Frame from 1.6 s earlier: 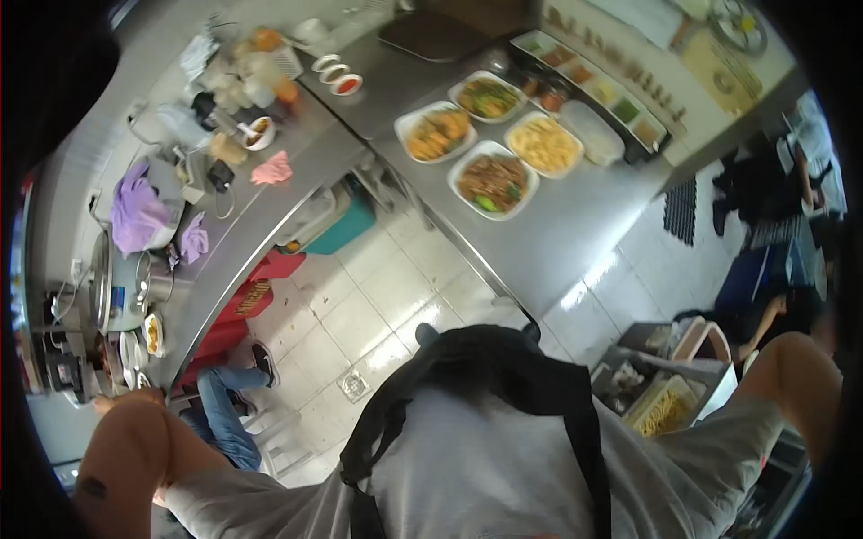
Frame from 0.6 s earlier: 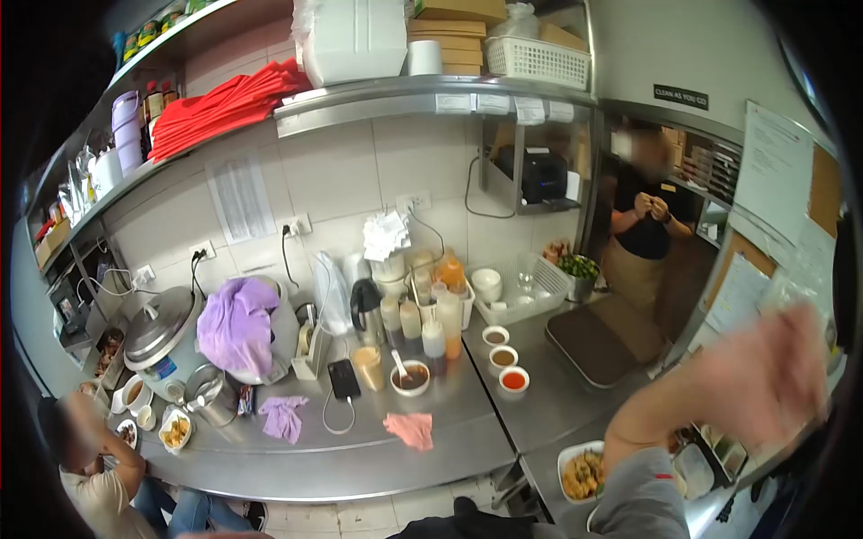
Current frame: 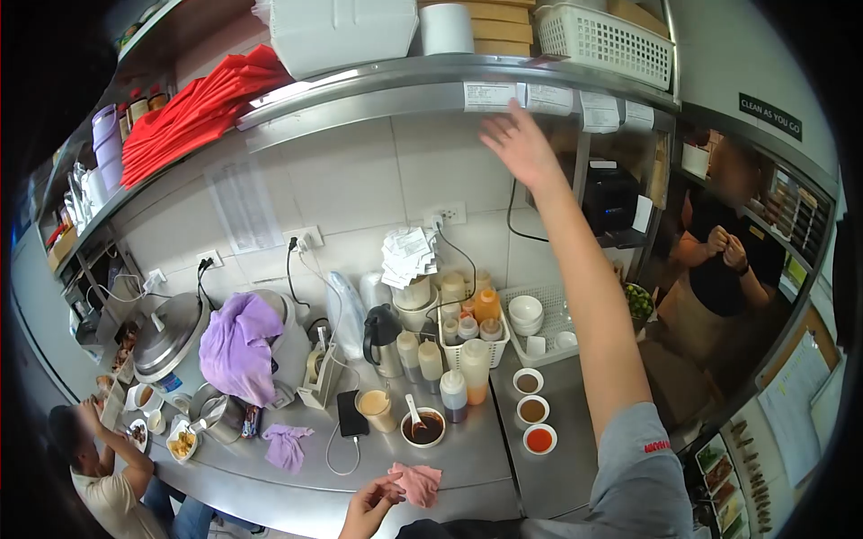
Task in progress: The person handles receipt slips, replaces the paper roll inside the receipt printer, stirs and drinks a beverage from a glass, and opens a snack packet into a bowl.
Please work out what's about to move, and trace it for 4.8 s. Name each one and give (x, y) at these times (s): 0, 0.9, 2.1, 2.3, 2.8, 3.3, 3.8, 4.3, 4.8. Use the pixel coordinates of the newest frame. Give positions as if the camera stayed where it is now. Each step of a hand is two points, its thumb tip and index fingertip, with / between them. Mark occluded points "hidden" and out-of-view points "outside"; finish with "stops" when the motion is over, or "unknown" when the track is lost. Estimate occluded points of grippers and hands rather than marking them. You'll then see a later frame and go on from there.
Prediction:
white printed receipt slip: (549, 98) (428, 439) (470, 498) (452, 490) (468, 340) (556, 101) stops
long white printed receipt slip: (638, 116) (638, 116) (638, 116) (638, 116) (638, 116) (638, 116) (638, 116) (491, 381) (461, 472)
left hand: (396, 494)/(399, 477) (421, 454)/(420, 423) (440, 494)/(440, 497) (423, 491)/(425, 495) (388, 437)/(349, 393) (410, 467)/(388, 428) (436, 467)/(429, 432) (455, 444)/(449, 411) (428, 453)/(432, 449)
right hand: (516, 103)/(502, 104) (434, 438)/(429, 411) (454, 489)/(447, 500) (460, 490)/(458, 504) (477, 369)/(475, 367) (555, 109)/(549, 112) (646, 122)/(631, 128) (499, 376)/(508, 348) (484, 477)/(486, 466)

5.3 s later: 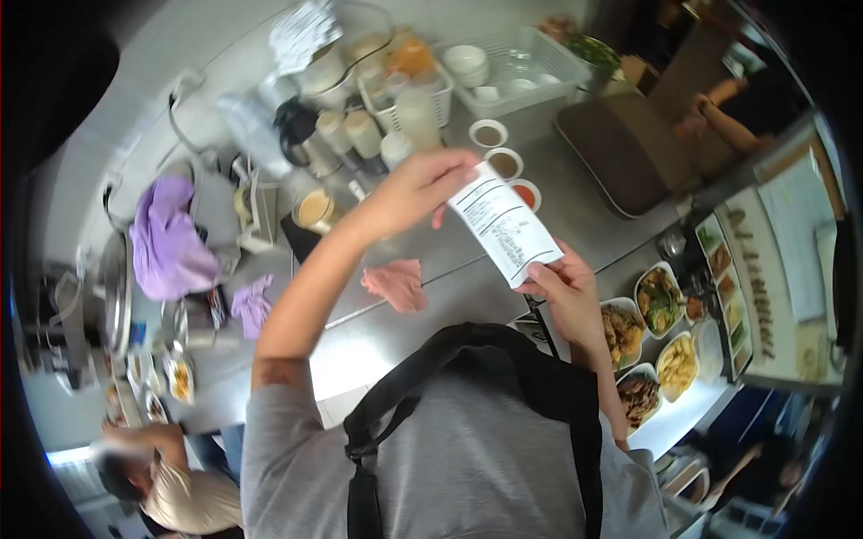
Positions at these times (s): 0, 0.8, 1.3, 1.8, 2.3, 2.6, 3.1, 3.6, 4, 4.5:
white printed receipt slip: hidden hidden hidden hidden hidden hidden hidden (403, 239) (369, 309) (333, 434)
long white printed receipt slip: (503, 224) (456, 232) (476, 282) (393, 196) hidden hidden hidden hidden hidden hidden
left hand: (471, 176)/(483, 182) (417, 186)/(431, 191) (440, 253)/(427, 253) (346, 210)/(340, 216) (352, 191)/(305, 143) (368, 245)/(328, 205) (416, 245)/(398, 195) (400, 242)/(396, 229) (342, 325)/(349, 310) (330, 430)/(333, 433)
right hand: (532, 264)/(526, 234) (501, 265)/(498, 238) (473, 241)/(444, 278) (499, 225)/(490, 210) unknown

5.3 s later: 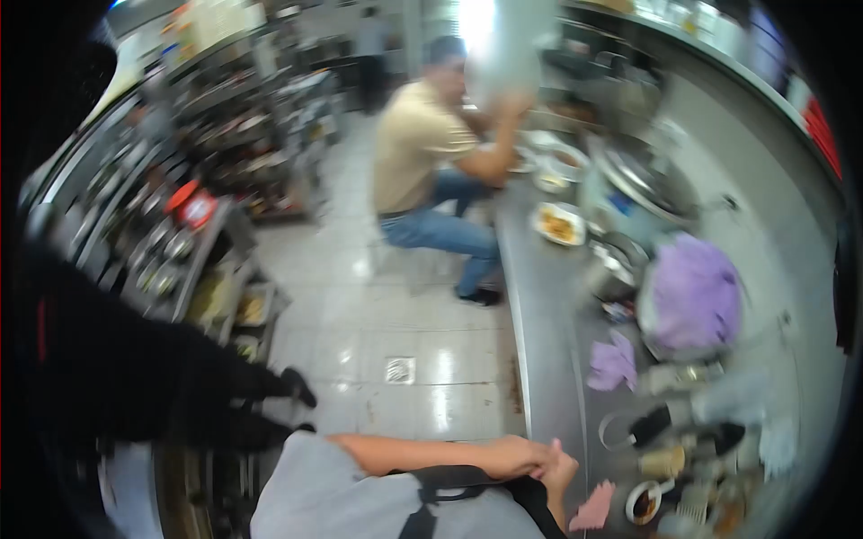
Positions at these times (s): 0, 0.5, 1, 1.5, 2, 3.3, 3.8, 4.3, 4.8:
left hand: (535, 471)/(532, 471) (591, 500)/(619, 500) outside/(641, 533) outside/(619, 531) outside/(620, 532) outside outside outside (663, 517)/(661, 521)
right hand: (551, 442)/(537, 462) (601, 528)/(614, 522) unknown

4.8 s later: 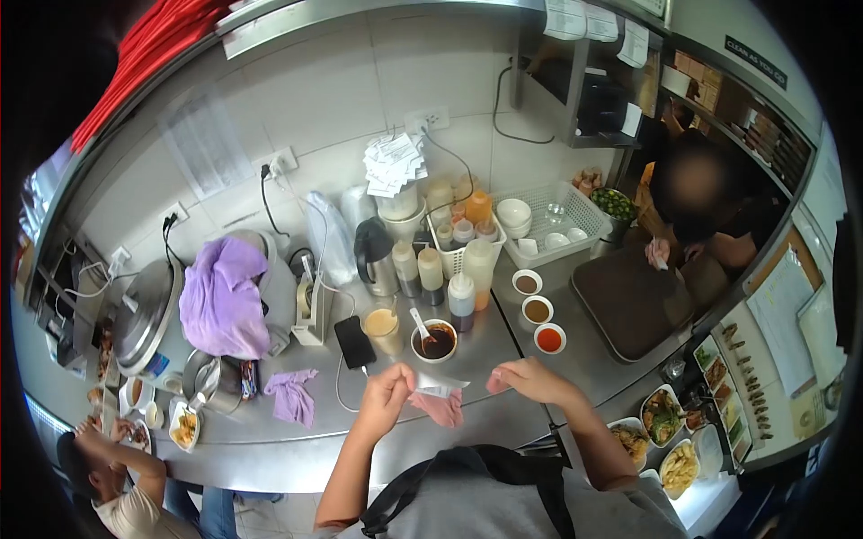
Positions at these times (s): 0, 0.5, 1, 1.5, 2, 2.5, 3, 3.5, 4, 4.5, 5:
short white printed receipt slip: (440, 385) (469, 157) (538, 14) hidden hidden hidden hidden hidden hidden hidden hidden
metal spoon: (392, 315) (392, 315) (392, 315) (392, 315) (377, 314) (375, 315) (372, 318) (379, 321) hidden hidden hidden
left hand: (411, 381)/(416, 383) (403, 344)/(376, 303) (386, 404)/(367, 374) (398, 402)/(391, 378) (398, 341)/(352, 321) (394, 331)/(362, 312) (409, 379)/(389, 364) (450, 473)/(460, 476) (457, 478)/(463, 478) (452, 453)/(460, 443) (476, 446)/(486, 428)
right hand: (487, 381)/(479, 385) (487, 191)/(481, 202) (521, 8)/(508, 16) (426, 326)/(426, 306) (372, 310)/(374, 306) (371, 309)/(370, 309) (369, 308)/(372, 308) (374, 310)/(378, 310) (379, 324)/(382, 321) (384, 319)/(385, 316) (377, 312)/(382, 311)

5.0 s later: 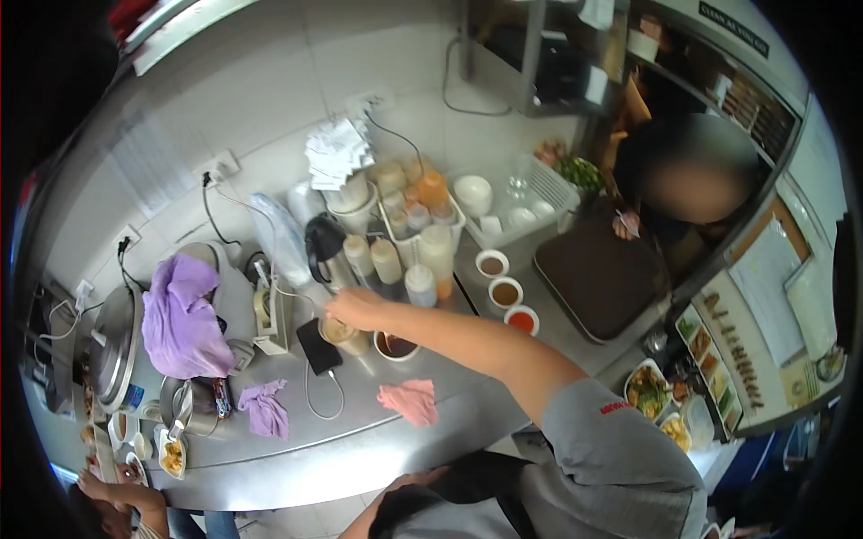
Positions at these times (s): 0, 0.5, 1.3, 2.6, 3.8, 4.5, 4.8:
glass of milky coffee: (343, 333) (343, 333) (341, 332) (361, 379) (394, 431) (383, 452) (353, 419)
metal spoon: hidden (336, 326) (339, 316) (355, 325) (284, 410) (276, 446) (250, 421)
brown graham cracker packet: hidden (377, 445) (352, 424) stops
left hand: (448, 460)/(457, 439) (372, 449)/(353, 428) (357, 352)/(310, 333) (367, 404)/(295, 334) (357, 414)/(297, 367) (346, 441)/(271, 386) (330, 414)/(248, 358)
right hand: (332, 317)/(338, 315) (333, 316)/(334, 313) (340, 313)/(342, 309) (398, 281)/(382, 256) (408, 310)/(426, 280) (429, 390)/(427, 367) (411, 413)/(403, 399)

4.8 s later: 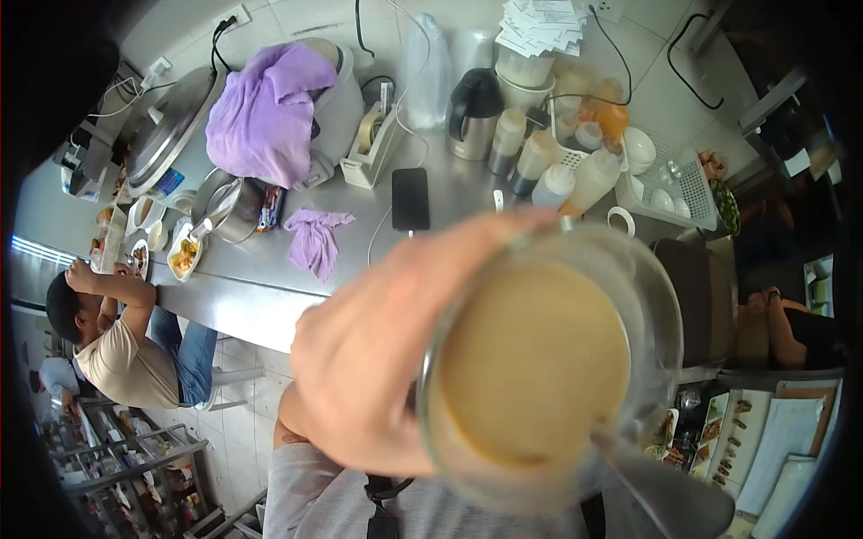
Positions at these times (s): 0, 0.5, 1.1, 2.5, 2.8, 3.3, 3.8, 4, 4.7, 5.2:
glass of milky coffee: (542, 367) (478, 153) (465, 167) (466, 175) stops
metal spoon: (661, 485) (509, 163) (489, 159) hidden hidden hidden hidden hidden hidden hidden
brown graham cracker packet: (409, 302) (409, 302) (409, 302) (409, 302) (415, 299) (471, 353) (532, 358) (546, 321) (517, 339) (495, 345)
pink cloth: hidden (485, 307) (486, 298) (486, 307) (492, 315) (535, 336) stops
left hand: (577, 378)/(527, 207) (502, 181)/(457, 125) (485, 182)/(451, 146) (336, 241)/(327, 229) (421, 319)/(404, 280) (479, 341)/(468, 323) (529, 328)/(530, 323) (538, 297)/(535, 299) (523, 324)/(524, 305) (497, 332)/(500, 314)
right hand: (488, 329)/(489, 310) (486, 322)/(496, 318) (488, 320)/(500, 316) (492, 318)/(500, 315) (500, 321)/(503, 309) (500, 327)/(499, 323) (558, 338)/(556, 328) (551, 336)/(544, 317) (507, 368)/(506, 342) (490, 379)/(490, 350)

